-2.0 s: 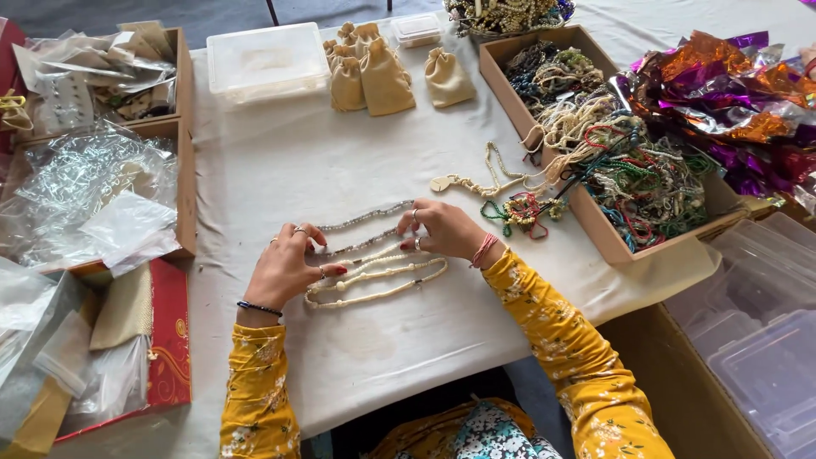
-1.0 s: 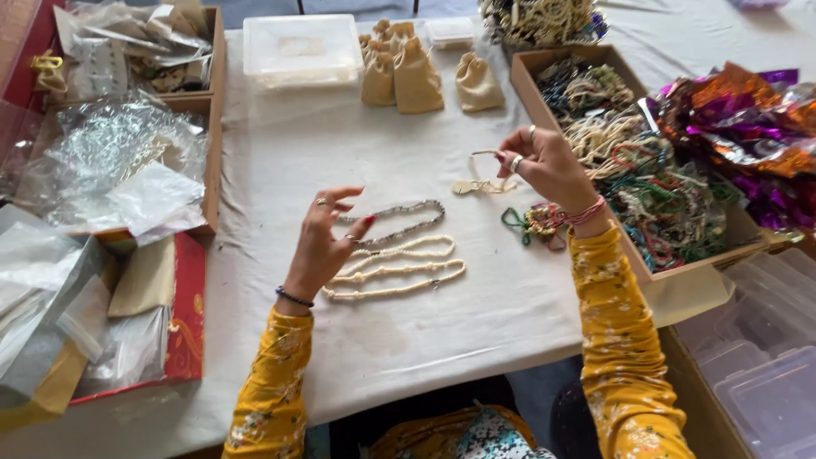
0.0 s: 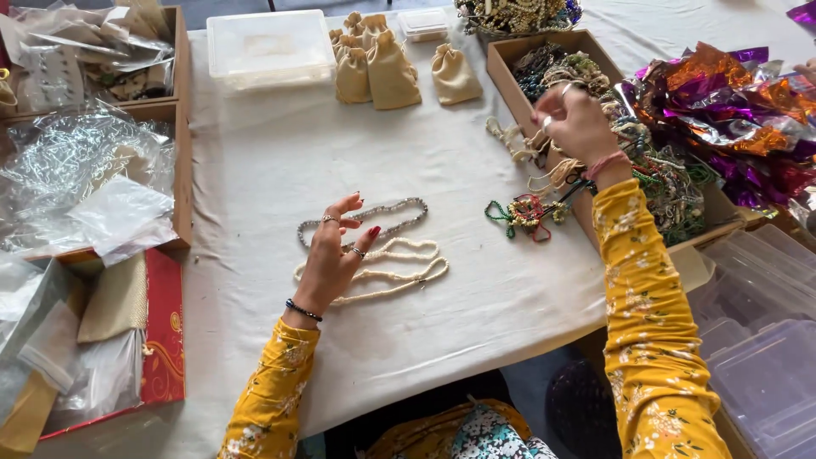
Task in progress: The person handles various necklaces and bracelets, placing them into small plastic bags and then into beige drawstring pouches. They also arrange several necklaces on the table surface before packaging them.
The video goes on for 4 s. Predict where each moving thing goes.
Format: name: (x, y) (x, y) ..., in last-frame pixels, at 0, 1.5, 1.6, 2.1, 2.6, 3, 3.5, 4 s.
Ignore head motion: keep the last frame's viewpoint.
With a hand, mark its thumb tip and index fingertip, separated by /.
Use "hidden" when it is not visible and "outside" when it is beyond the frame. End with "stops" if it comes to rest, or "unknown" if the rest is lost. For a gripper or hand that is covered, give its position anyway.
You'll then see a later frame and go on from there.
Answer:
cream bead necklace with metal clasp: hidden (600, 104) (607, 86) (616, 76) (395, 180) (367, 185) (359, 199) (364, 199)
cream necklace with round pendant: (516, 140) (506, 154) stops
left hand: (378, 233)/(357, 196) (379, 233)/(353, 193) (379, 234)/(353, 193) (377, 229)/(352, 189) (317, 210)/(333, 213) (294, 204)/(300, 190) (291, 201)/(279, 192) (318, 215)/(314, 202)
right hand: (541, 111)/(542, 100) (621, 67)/(617, 69) (638, 45)/(646, 50) outside (465, 117)/(458, 120) (435, 154)/(432, 156) (423, 181)/(426, 177) (424, 185)/(418, 179)

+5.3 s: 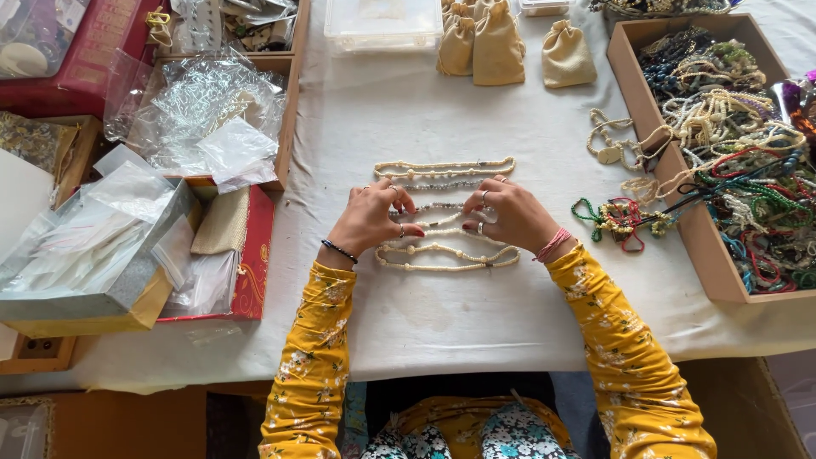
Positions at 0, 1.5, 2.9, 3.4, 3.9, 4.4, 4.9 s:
cream bead necklace: (442, 227) (413, 238) stops
cream necklace with large accent beads: (446, 258) (436, 255) (448, 241) (460, 250) (492, 258) stops
clear plastic bag: hidden hidden (239, 138) (285, 105) (371, 126) (444, 185) (456, 168)
left hand: (423, 234)/(411, 211) (424, 204)/(425, 180) (283, 108)/(274, 115) (276, 88)/(265, 97) (350, 91)/(346, 88) (423, 176)/(431, 153) (458, 205)/(474, 180)
right hand: (465, 224)/(466, 212) (441, 240)/(446, 233) (457, 220)/(457, 215) (446, 234)/(443, 226) (453, 226)/(465, 161) (465, 205)/(457, 199) (481, 194)/(471, 185)

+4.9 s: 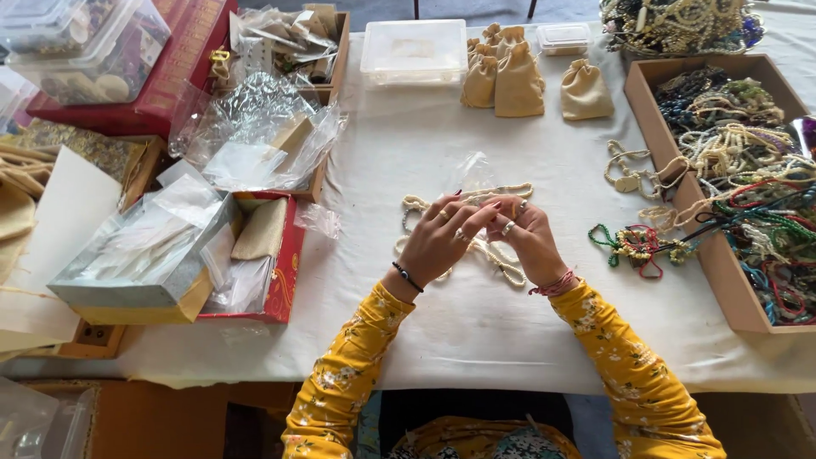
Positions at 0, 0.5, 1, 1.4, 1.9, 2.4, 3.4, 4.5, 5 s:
cream necklace with large accent beads: (485, 256) (485, 256) (485, 256) (485, 256) (485, 256) (485, 256) (485, 256) (445, 255) (424, 226)
clear plastic bag: (472, 189) (463, 203) (463, 212) (473, 199) (477, 231) (470, 231) (433, 194) (390, 234) (429, 253)
left hand: (473, 224)/(488, 200) (454, 207)/(422, 202) (477, 240)/(466, 225) (454, 205)/(455, 202) (500, 275)/(502, 234) (496, 264)/(476, 202) (455, 236)/(417, 147) (468, 230)/(423, 224) (446, 213)/(452, 215)
right hand: (496, 214)/(486, 205) (485, 222)/(489, 221) (487, 228)/(482, 209) (496, 214)/(514, 204) (473, 262)/(467, 206) (485, 231)/(478, 214) (490, 220)/(488, 205) (504, 217)/(503, 217) (563, 156)/(556, 161)

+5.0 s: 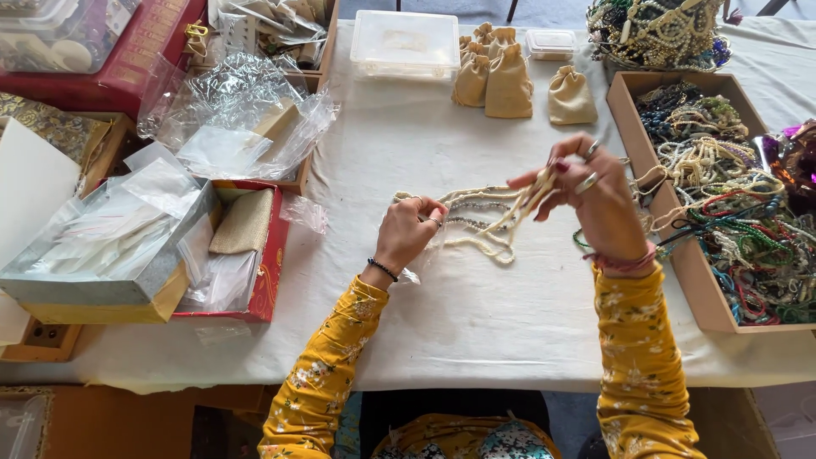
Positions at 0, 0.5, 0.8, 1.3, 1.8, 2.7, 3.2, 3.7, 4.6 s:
grey bead necklace: (472, 214) (472, 214) (472, 214) (472, 214) (472, 214) (472, 214) (472, 214) (472, 214) (505, 160)
cream necklace with large accent beads: (523, 204) (522, 149) (490, 179) (443, 203) (431, 214) (459, 229) (458, 227) (453, 197) (444, 217)
clear plastic bag: (418, 249) (434, 245) (426, 224) (435, 237) (437, 230) (467, 254) (456, 197) (415, 165) (450, 191)
left hand: (437, 209)/(443, 212) (453, 210)/(454, 209) (447, 202)/(447, 202) (442, 199)/(446, 203) (433, 191)/(433, 190) (449, 223)/(474, 219) (443, 202)/(467, 199) (403, 174)/(425, 162) (439, 205)/(456, 203)
right hand: (565, 156)/(556, 161) (565, 103)/(555, 105) (504, 139)/(497, 143) (487, 171)/(481, 165) (464, 223)/(461, 213) (483, 216)/(477, 208) (502, 183)/(497, 169) (502, 191)/(501, 184) (552, 130)/(539, 115)

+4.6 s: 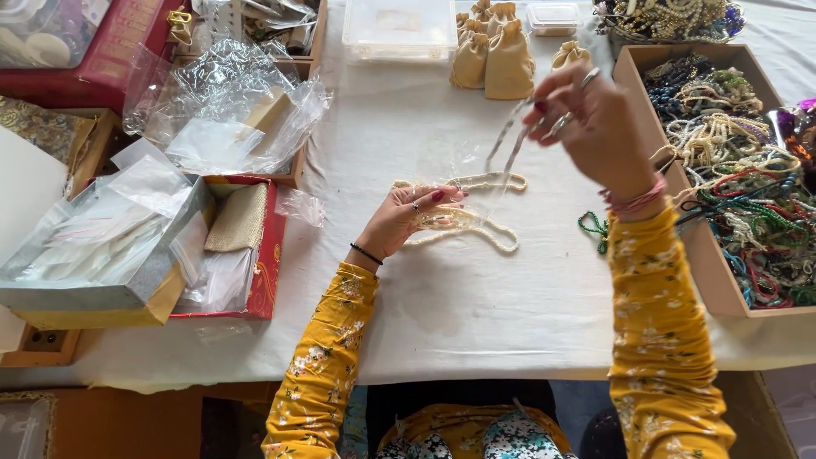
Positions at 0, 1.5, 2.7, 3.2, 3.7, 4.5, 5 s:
grey bead necklace: (507, 147) (512, 124) (484, 164) (461, 197) (425, 184) (446, 196) (446, 198)
cream bead necklace: (469, 232) (469, 232) (469, 232) (469, 232) (469, 232) (527, 201) (536, 207)
cream necklace with large accent beads: (440, 215) (448, 211) (441, 219) (452, 232) (433, 206) (452, 220) (453, 220)
cream bead necklace with metal clasp: (474, 182) (474, 182) (474, 182) (474, 182) (474, 182) (515, 167) (520, 160)
clear plastic bag: (449, 179) (444, 192) (445, 202) (456, 204) (433, 159) (454, 172) (452, 170)
left hand: (438, 193)/(456, 190) (442, 199)/(450, 189) (423, 175)/(454, 165) (429, 181)/(467, 177) (386, 159)/(423, 147) (424, 175)/(451, 169) (421, 174)/(450, 163)
right hand: (556, 111)/(542, 96) (624, 13)/(598, 21) (503, 102)/(498, 98) (480, 165)/(476, 158) (486, 175)/(485, 154) (535, 174)/(538, 175) (517, 173)/(517, 166)

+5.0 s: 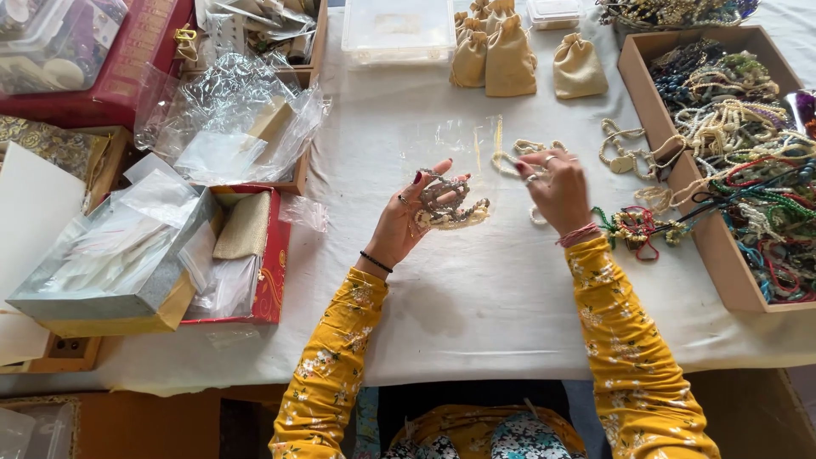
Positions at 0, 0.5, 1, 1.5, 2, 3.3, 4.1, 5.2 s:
grey bead necklace: (445, 199) (455, 199) (458, 200) (458, 210) (455, 201) (457, 202) (460, 201) (454, 213)
cream bead necklace: (538, 204) (566, 179) stops
clear plastic bag: (453, 170) (454, 193) (457, 192) (459, 181) (458, 181) (459, 191) (460, 194) (450, 210)
left hand: (421, 176)/(450, 163) (430, 181)/(445, 169) (431, 187)/(443, 174) (424, 179)/(445, 184) (419, 175)/(428, 175) (430, 179)/(424, 170) (442, 198)/(434, 165) (434, 203)/(437, 194)
right hand: (521, 169)/(521, 162) (486, 187)/(476, 182) (484, 184)/(472, 179) (492, 177)/(468, 182) (505, 172)/(492, 171) (495, 183)/(504, 156) (484, 202)/(482, 175) (460, 229)/(457, 206)

